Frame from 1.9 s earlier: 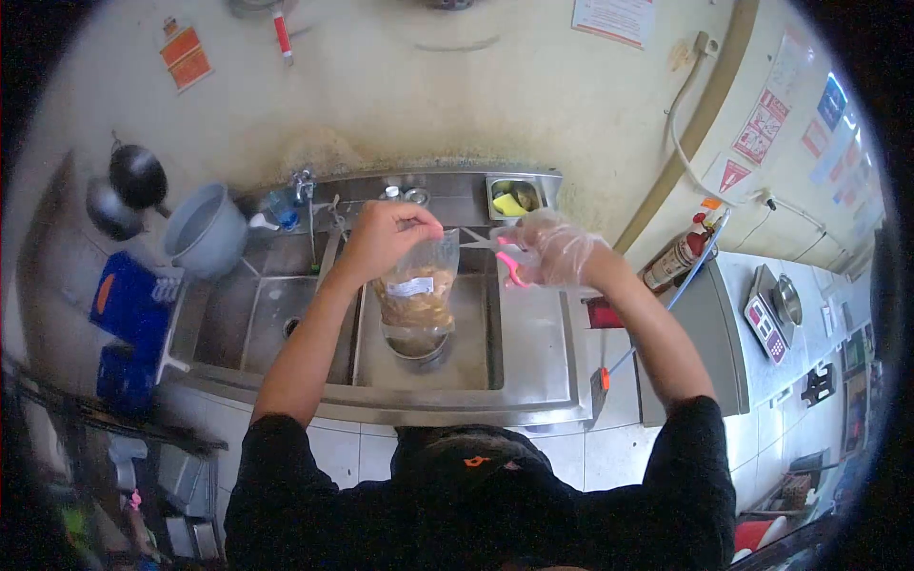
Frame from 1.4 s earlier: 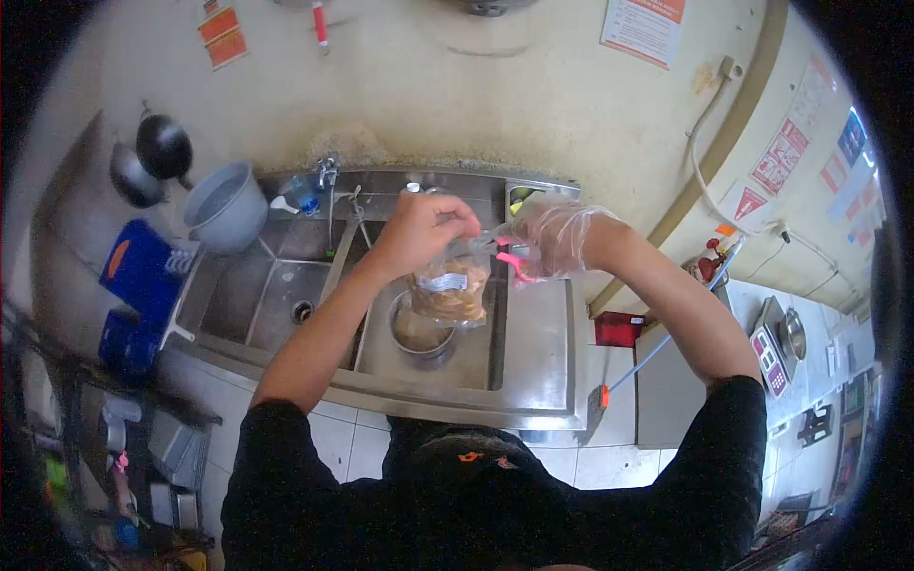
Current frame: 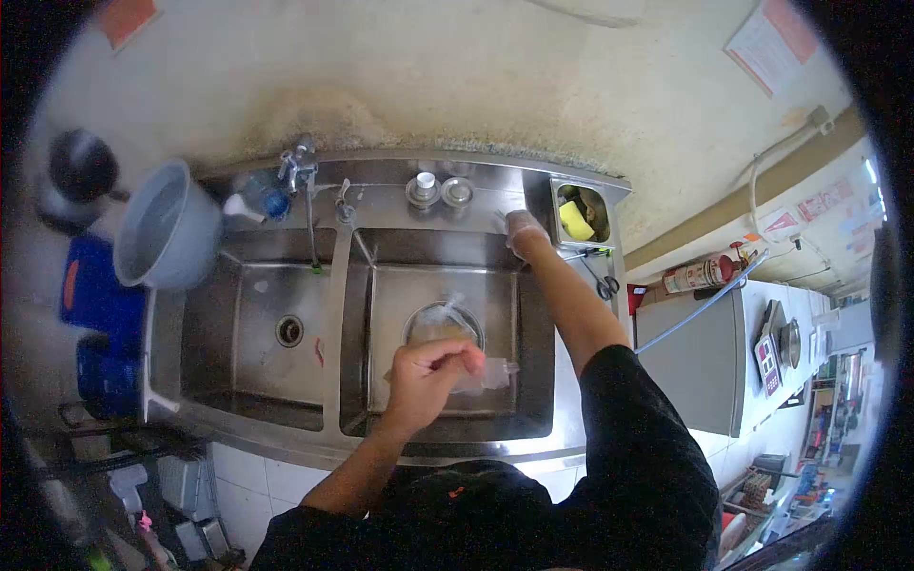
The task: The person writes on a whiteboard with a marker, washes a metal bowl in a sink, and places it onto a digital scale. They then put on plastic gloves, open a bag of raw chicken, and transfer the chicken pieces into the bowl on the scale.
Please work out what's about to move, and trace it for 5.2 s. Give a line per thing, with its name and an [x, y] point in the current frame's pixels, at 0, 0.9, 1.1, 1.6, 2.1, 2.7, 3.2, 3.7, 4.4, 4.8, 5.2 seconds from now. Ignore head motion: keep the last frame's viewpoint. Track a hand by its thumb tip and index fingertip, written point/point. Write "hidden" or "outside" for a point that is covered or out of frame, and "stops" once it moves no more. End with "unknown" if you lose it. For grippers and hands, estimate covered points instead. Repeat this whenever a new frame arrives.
clear plastic chicken bag with white label: [464, 371] [613, 406] [644, 436] [669, 508] [638, 470] [667, 468] [784, 434] [816, 358] [811, 311] [816, 319] [813, 319]
clump of raw chicken pieces: hidden [576, 424] [621, 454] [642, 508] [623, 474] [651, 461] [784, 431] [816, 355] [811, 306] [816, 314] [813, 315]
left hand: [466, 355]/[475, 353] [664, 414]/[684, 312] [624, 471]/[638, 426] [656, 505]/[663, 480] [647, 470]/[643, 448] [676, 462]/[654, 448] [791, 409]/[784, 415] [818, 361]/[813, 345] [814, 307]/[811, 299] stops
right hand: [507, 239]/[509, 230] [589, 427]/[604, 382] [624, 467]/[637, 430] [721, 500]/[723, 492] [666, 478]/[664, 466] [685, 486]/[680, 467] [779, 452]/[785, 439] [810, 377]/[816, 368] [807, 323]/[812, 309] [819, 329]/[822, 315] [816, 335]/[815, 329]

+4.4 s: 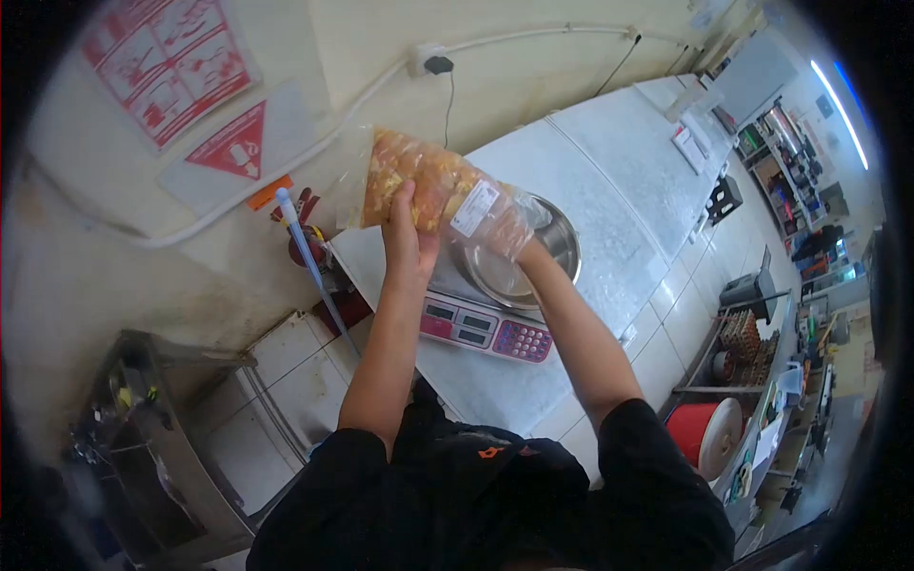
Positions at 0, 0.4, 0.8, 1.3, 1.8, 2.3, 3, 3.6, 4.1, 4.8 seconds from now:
clear plastic chicken bag with white label: [436, 190] [489, 182] [500, 179] [464, 166] [467, 162] [496, 187] [505, 178] [542, 191] [560, 186] [554, 124]
clump of raw chicken pieces: [417, 183] [475, 173] [490, 173] [451, 160] [452, 156] [485, 178] [503, 171] [542, 191] [579, 229] [569, 252]
left hand: [409, 184]/[408, 169] [444, 162]/[456, 155] [456, 155]/[463, 152] [422, 145]/[431, 140] [424, 141]/[432, 137] [452, 168]/[463, 162] [487, 154]/[475, 138] [489, 134]/[510, 135] [503, 101]/[528, 103] [532, 68]/[548, 71]
right hand: [442, 228]/[452, 173] [493, 210]/[496, 158] [532, 210]/[525, 196] [548, 250]/[546, 242] [561, 240]/[553, 226] [524, 205]/[526, 181] [543, 191]/[536, 174] [581, 230]/[581, 200] [598, 267]/[601, 234] [589, 262]/[594, 245]

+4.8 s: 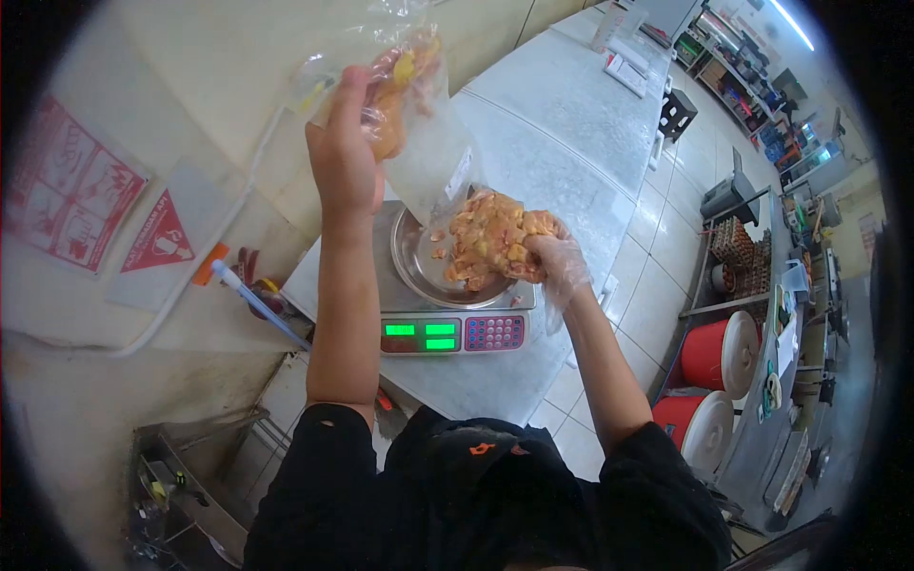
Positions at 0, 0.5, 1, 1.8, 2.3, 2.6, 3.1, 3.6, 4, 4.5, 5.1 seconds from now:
clear plastic chicken bag with white label: [407, 121] [383, 127] [408, 141] [378, 229] [368, 242] [379, 236] [371, 220] [416, 222] [409, 191] [391, 170] [392, 171]
clump of raw chicken pieces: [503, 237] [520, 238] [524, 240] [505, 219] [496, 248] [485, 259] [484, 259] [474, 243] [454, 211] [417, 174] [411, 175]
left hand: [351, 73]/[383, 63] [315, 76]/[365, 55] [312, 110]/[352, 76] [290, 265]/[302, 239] [287, 275]/[300, 244] [302, 269]/[326, 225] [403, 248]/[359, 210] [461, 259]/[457, 230] [457, 227]/[452, 202] [405, 180]/[410, 166] [404, 178]/[413, 170]
right hand: [527, 241]/[529, 220] [551, 244]/[551, 222] [552, 250]/[553, 228] [547, 241]/[525, 226] [535, 259]/[525, 227] [520, 271]/[509, 244] [519, 271]/[505, 244] [510, 249]/[506, 214] [492, 223]/[492, 194] [448, 167]/[446, 142] [431, 161]/[428, 146]

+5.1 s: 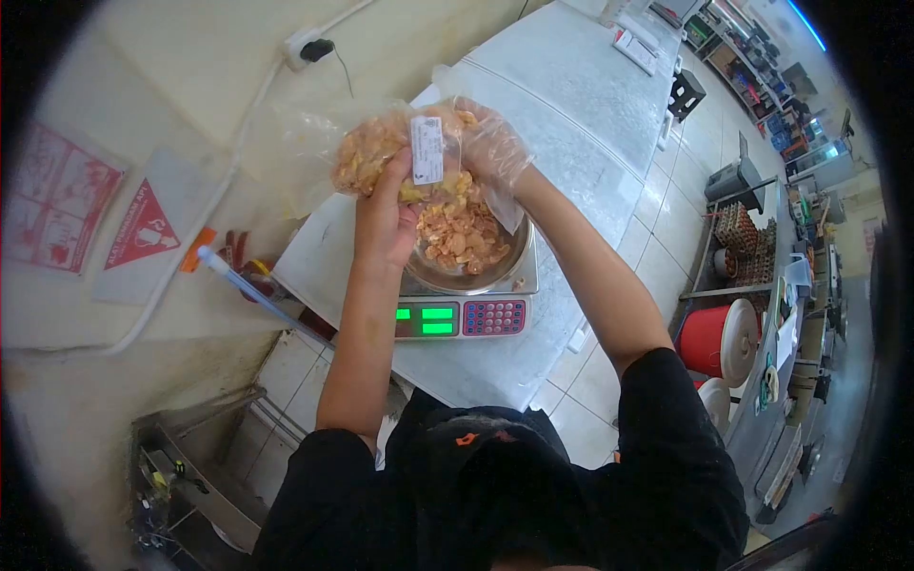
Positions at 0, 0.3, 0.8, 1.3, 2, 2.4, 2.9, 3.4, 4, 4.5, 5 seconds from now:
clear plastic chicken bag with white label: [383, 147] [382, 156] [390, 157] [394, 158] [391, 155] [396, 155] [394, 157] [402, 167] [388, 167] [396, 164] [375, 162]
clump of raw chicken pieces: [404, 151] [400, 160] [410, 164] [419, 167] [428, 153] [420, 155] [418, 156] [419, 167] [408, 170] [414, 169] [394, 169]
left hand: [396, 155]/[407, 146] [390, 161]/[399, 155] [399, 161]/[404, 154] [406, 164]/[417, 155] [443, 171]/[421, 143] [425, 172]/[410, 149] [422, 179]/[412, 157] [412, 186]/[402, 161] [402, 181]/[394, 162] [403, 175]/[397, 153] [374, 172]/[372, 156]
right hand: [427, 136]/[424, 118] [429, 168]/[423, 140] [453, 164]/[437, 143] [472, 157]/[459, 140] [456, 161]/[453, 159] [451, 167]/[453, 140] [451, 173]/[454, 135] [450, 188]/[445, 159] [468, 190]/[450, 161] [472, 175]/[456, 151] [478, 215]/[463, 189]

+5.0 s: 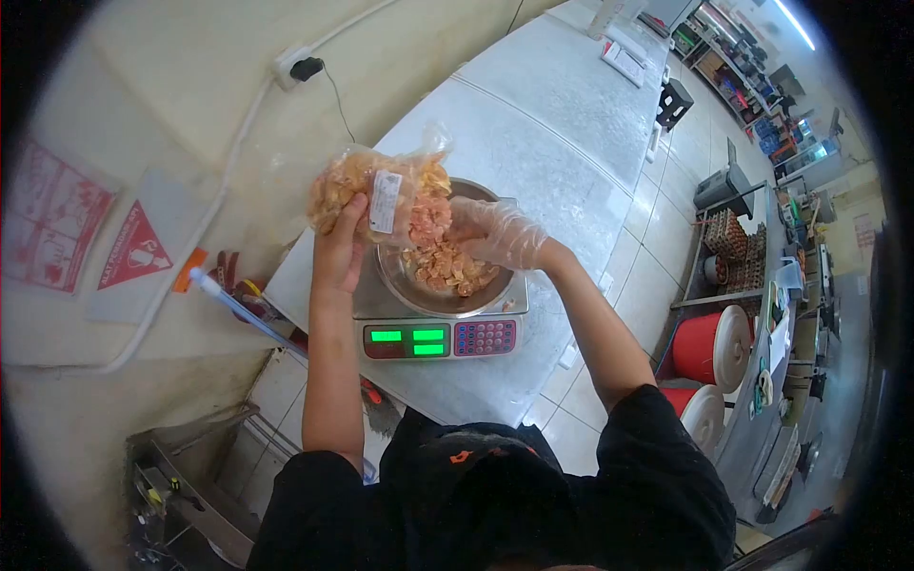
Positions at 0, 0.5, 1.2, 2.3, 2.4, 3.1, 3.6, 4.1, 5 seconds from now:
clear plastic chicken bag with white label: [363, 188] [383, 185] [367, 166] [412, 153] [394, 150] [394, 171] [378, 199] [340, 213] [332, 198]
clump of raw chicken pieces: [381, 196] [402, 192] [416, 198] [449, 208] [452, 214] [497, 201] [510, 209] [511, 209] [517, 205]
left hand: [362, 199]/[360, 182] [402, 206]/[394, 183] [422, 208]/[388, 167] [407, 148]/[404, 145] [375, 142]/[378, 143] [313, 200]/[347, 169] [301, 208]/[301, 198] [276, 237]/[292, 213] [263, 241]/[270, 212]
right hand: [466, 241]/[451, 214] [434, 212]/[435, 170] [448, 225]/[446, 189] [473, 241]/[467, 206] [480, 246]/[472, 208] [500, 241]/[499, 198] [509, 241]/[498, 206] [537, 229]/[517, 191] [534, 226]/[516, 184]

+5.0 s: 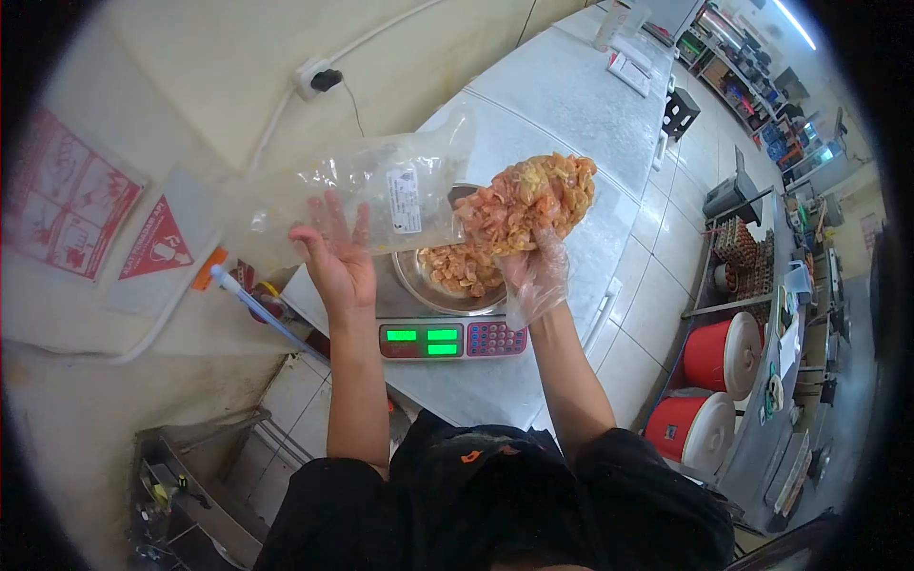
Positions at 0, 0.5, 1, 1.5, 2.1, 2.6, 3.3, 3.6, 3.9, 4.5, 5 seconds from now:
clear plastic chicken bag with white label: [357, 197] [382, 192] [388, 187] [390, 191] [391, 218] [417, 203] [452, 182] [433, 198] [423, 207] [431, 215] [414, 208]
clump of raw chicken pieces: [527, 204] [503, 173] [508, 165] [514, 164] [484, 183] [519, 187] [484, 140] [463, 163] [452, 170] [470, 194] [452, 204]
left hand: [292, 234]/[298, 210] [383, 234]/[340, 188] [418, 228]/[361, 175] [409, 242]/[379, 166] [451, 223]/[440, 193] [429, 260]/[410, 191] [488, 196]/[466, 159] [465, 221]/[444, 177] [448, 220]/[427, 183] [441, 237]/[432, 202] [407, 237]/[410, 200]
right hand: [543, 222]/[526, 185] [506, 198]/[495, 170] [502, 196]/[502, 171] [559, 176]/[513, 149] [507, 196]/[483, 170] [529, 209]/[519, 172] [496, 178]/[490, 112] [453, 192]/[465, 120] [440, 180]/[447, 136] [478, 210]/[471, 165] [476, 218]/[457, 186]

